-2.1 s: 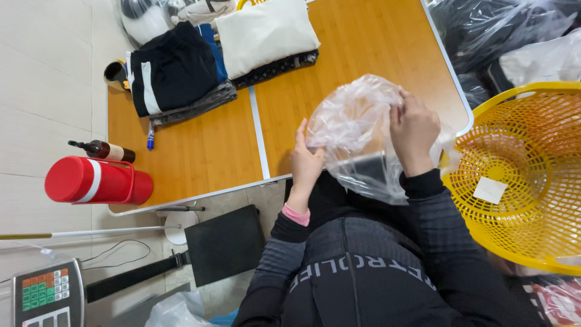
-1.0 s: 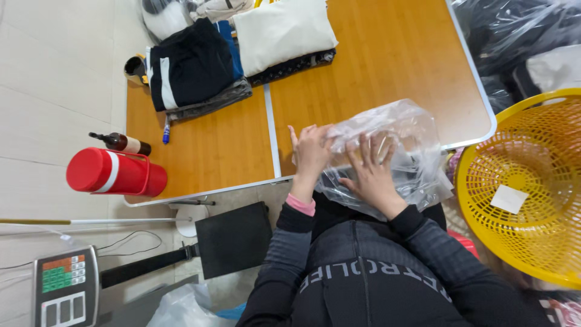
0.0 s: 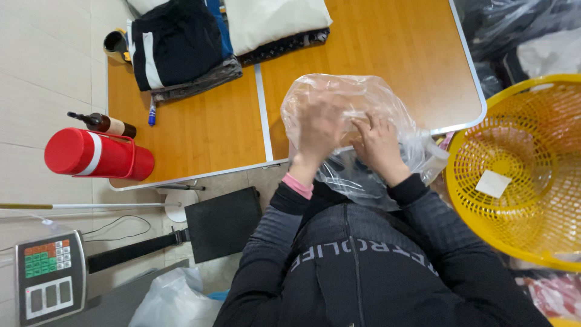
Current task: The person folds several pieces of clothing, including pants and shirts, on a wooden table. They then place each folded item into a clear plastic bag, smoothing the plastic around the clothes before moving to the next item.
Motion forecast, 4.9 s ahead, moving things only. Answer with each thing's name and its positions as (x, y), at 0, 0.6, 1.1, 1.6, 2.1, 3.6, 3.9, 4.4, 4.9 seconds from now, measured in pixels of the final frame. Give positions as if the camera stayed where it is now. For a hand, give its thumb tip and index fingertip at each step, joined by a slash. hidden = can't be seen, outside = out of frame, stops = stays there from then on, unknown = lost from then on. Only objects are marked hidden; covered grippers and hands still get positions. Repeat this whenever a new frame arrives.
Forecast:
clear plastic bag: (356, 136) (360, 140) (355, 135) (350, 149) (349, 137) (358, 115) (356, 117) (354, 114) (366, 108)
left hand: (341, 120)/(344, 99) (359, 112)/(351, 81) (359, 79)/(349, 77) (351, 113)/(342, 109) (356, 78)/(354, 57) (349, 125)/(338, 93) (343, 115)/(339, 100) (308, 117)/(297, 100) (290, 118)/(275, 101)
right hand: (355, 143)/(356, 122) (341, 156)/(337, 144) (338, 153)/(334, 133) (341, 155)/(335, 128) (338, 150)/(338, 124) (362, 130)/(382, 83) (355, 135)/(366, 86) (348, 124)/(364, 85) (335, 160)/(334, 114)

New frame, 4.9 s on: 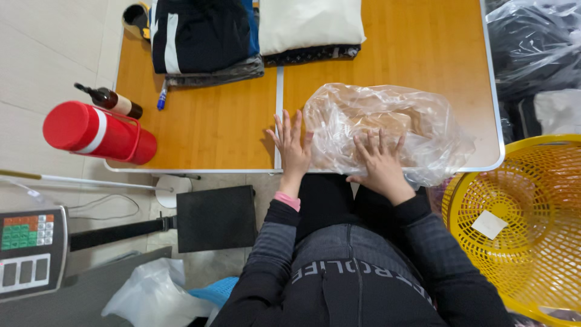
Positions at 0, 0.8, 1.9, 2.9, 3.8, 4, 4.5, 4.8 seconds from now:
clear plastic bag: (386, 132) (376, 139) stops
folded cream and dark patterned clothes stack: (310, 22) (310, 22) (322, 15) (332, 29) (323, 18) (347, 39) (394, 126) (397, 128)
left hand: (311, 132)/(299, 111) (304, 113)/(289, 95) (290, 100)/(280, 86) (305, 41)/(292, 33) (302, 18)/(286, 0) (316, 39)/(299, 15) (355, 128)/(350, 110) (353, 129)/(349, 110)
right hand: (348, 182)/(356, 136) (318, 57)/(316, 10) (334, 40)/(309, 7) (359, 12)/(380, 9) outside (412, 18)/(417, 20) (429, 136)/(442, 127) (429, 137)/(439, 129)

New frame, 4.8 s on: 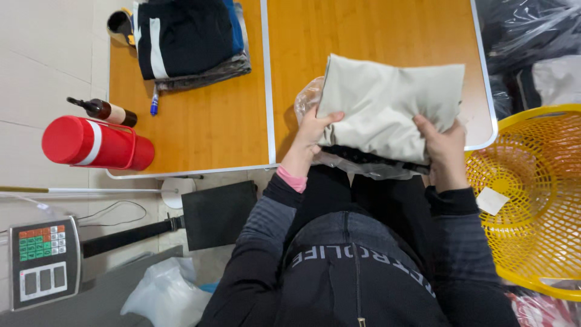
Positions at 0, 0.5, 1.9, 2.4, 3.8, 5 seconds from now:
folded cream and dark patterned clothes stack: (389, 111) (358, 1) (339, 16) stops
folded black striped pants with blue garment: (186, 38) (186, 38) (186, 38) (186, 38) (186, 38) (226, 66)
folded gray jeans stack: (205, 76) (205, 76) (205, 76) (205, 76) (205, 76) (229, 110)
left hand: (343, 116)/(338, 97) (316, 19)/outside (332, 2)/outside (317, 64)/(304, 46) (253, 54)/(220, 20) (273, 102)/(258, 77)
right hand: (417, 118)/(427, 110) outside (344, 5)/outside (344, 107)/(362, 78) (324, 94)/(344, 65) (330, 122)/(345, 91)

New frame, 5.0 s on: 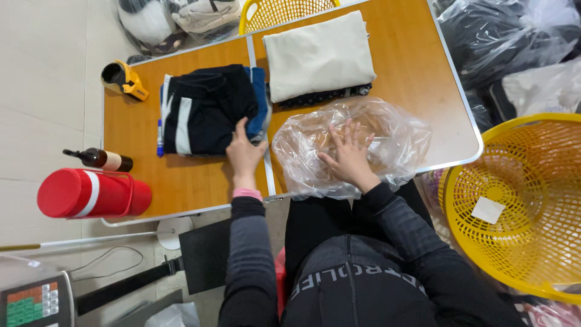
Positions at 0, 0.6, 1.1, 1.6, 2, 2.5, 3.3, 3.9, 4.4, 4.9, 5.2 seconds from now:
folded black striped pants with blue garment: (212, 109) (213, 116) (205, 110) (203, 108) (207, 113) (212, 111) (263, 76) (328, 31) (326, 38) (320, 51) (320, 51)
folded gray jeans stack: (218, 152) (226, 157) (223, 110) stops
left hand: (262, 141)/(244, 118) (274, 136)/(246, 119) (265, 134)/(227, 105) (207, 117)/(219, 113) (254, 133)/(240, 112) (237, 155)/(203, 125) (208, 84)/(210, 67) (283, 51)/(293, 36) (280, 85)/(274, 56) (241, 127)/(231, 116) (169, 120)/(156, 125)
right hand: (320, 155)/(331, 124) (278, 132)/(281, 100) (260, 109)/(270, 102) (255, 103)/(256, 104) (236, 100)/(244, 92) (244, 114)/(249, 81) (295, 49)/(297, 52) (359, 29)/(358, 12) (360, 31)/(378, 1) (263, 110)/(282, 120) (258, 110)/(269, 117)

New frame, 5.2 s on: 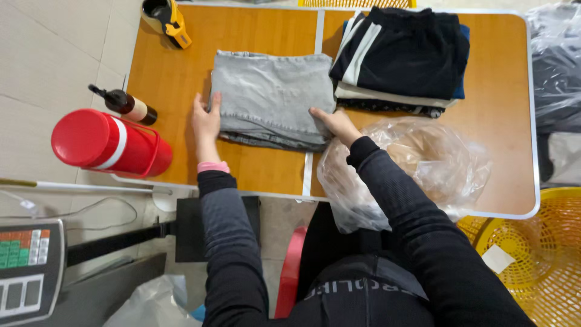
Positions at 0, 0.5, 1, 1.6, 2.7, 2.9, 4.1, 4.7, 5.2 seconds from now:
folded gray jeans stack: (272, 98) (265, 104) (259, 107) (253, 119) (408, 169) (408, 171) (406, 164) (412, 169) (420, 169)
blue and white marker: hidden hidden (219, 99) (219, 99) (219, 99) (219, 99) (178, 128) (170, 135) (176, 129)
left hand: (217, 94)/(199, 94) (213, 108)/(200, 115) (210, 128)/(219, 133) (204, 164)/(215, 153) (352, 184)/(353, 169) (347, 174)/(337, 160) (219, 123)/(190, 131) (214, 122)/(185, 128) (475, 265)/(494, 213)
right hand: (314, 109)/(320, 117) (305, 108)/(327, 106) (299, 93)/(300, 101) (283, 110)/(296, 87) (471, 215)/(474, 194) (472, 215)/(476, 191) (460, 204)/(464, 182) (468, 210)/(470, 189) (479, 211)/(480, 191)

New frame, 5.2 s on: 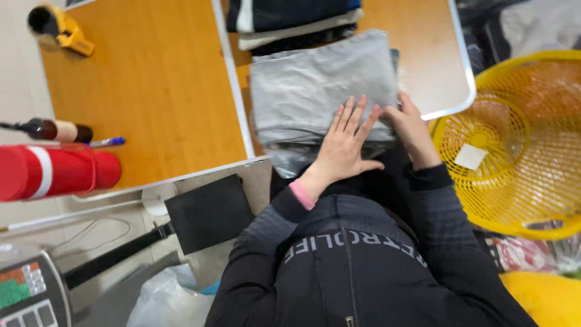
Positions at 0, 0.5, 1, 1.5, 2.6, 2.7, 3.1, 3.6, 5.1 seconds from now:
clear plastic bag: (292, 159) (372, 131) (373, 130) (383, 142) (394, 142) (395, 142) (394, 138) (404, 114) (392, 111)
folded gray jeans stack: (322, 91) (313, 92) (307, 89) (315, 97) (331, 100) (332, 102) (329, 101) (323, 98) (331, 95)
left hand: (382, 162)/(375, 106) (356, 129)/(341, 106) (347, 129)/(332, 110) (356, 142)/(353, 117) (399, 63)/(386, 50) (402, 68)/(396, 54) (400, 66)/(384, 60) (397, 63)/(384, 46) (378, 145)/(394, 117)
right hand: (385, 111)/(385, 92) (386, 105)/(407, 90) (419, 101)/(416, 104) (401, 114)/(398, 120) (401, 83)/(400, 94) (402, 80)/(398, 90) (401, 81)/(402, 88) (409, 39)/(412, 39) (406, 120)/(403, 69)

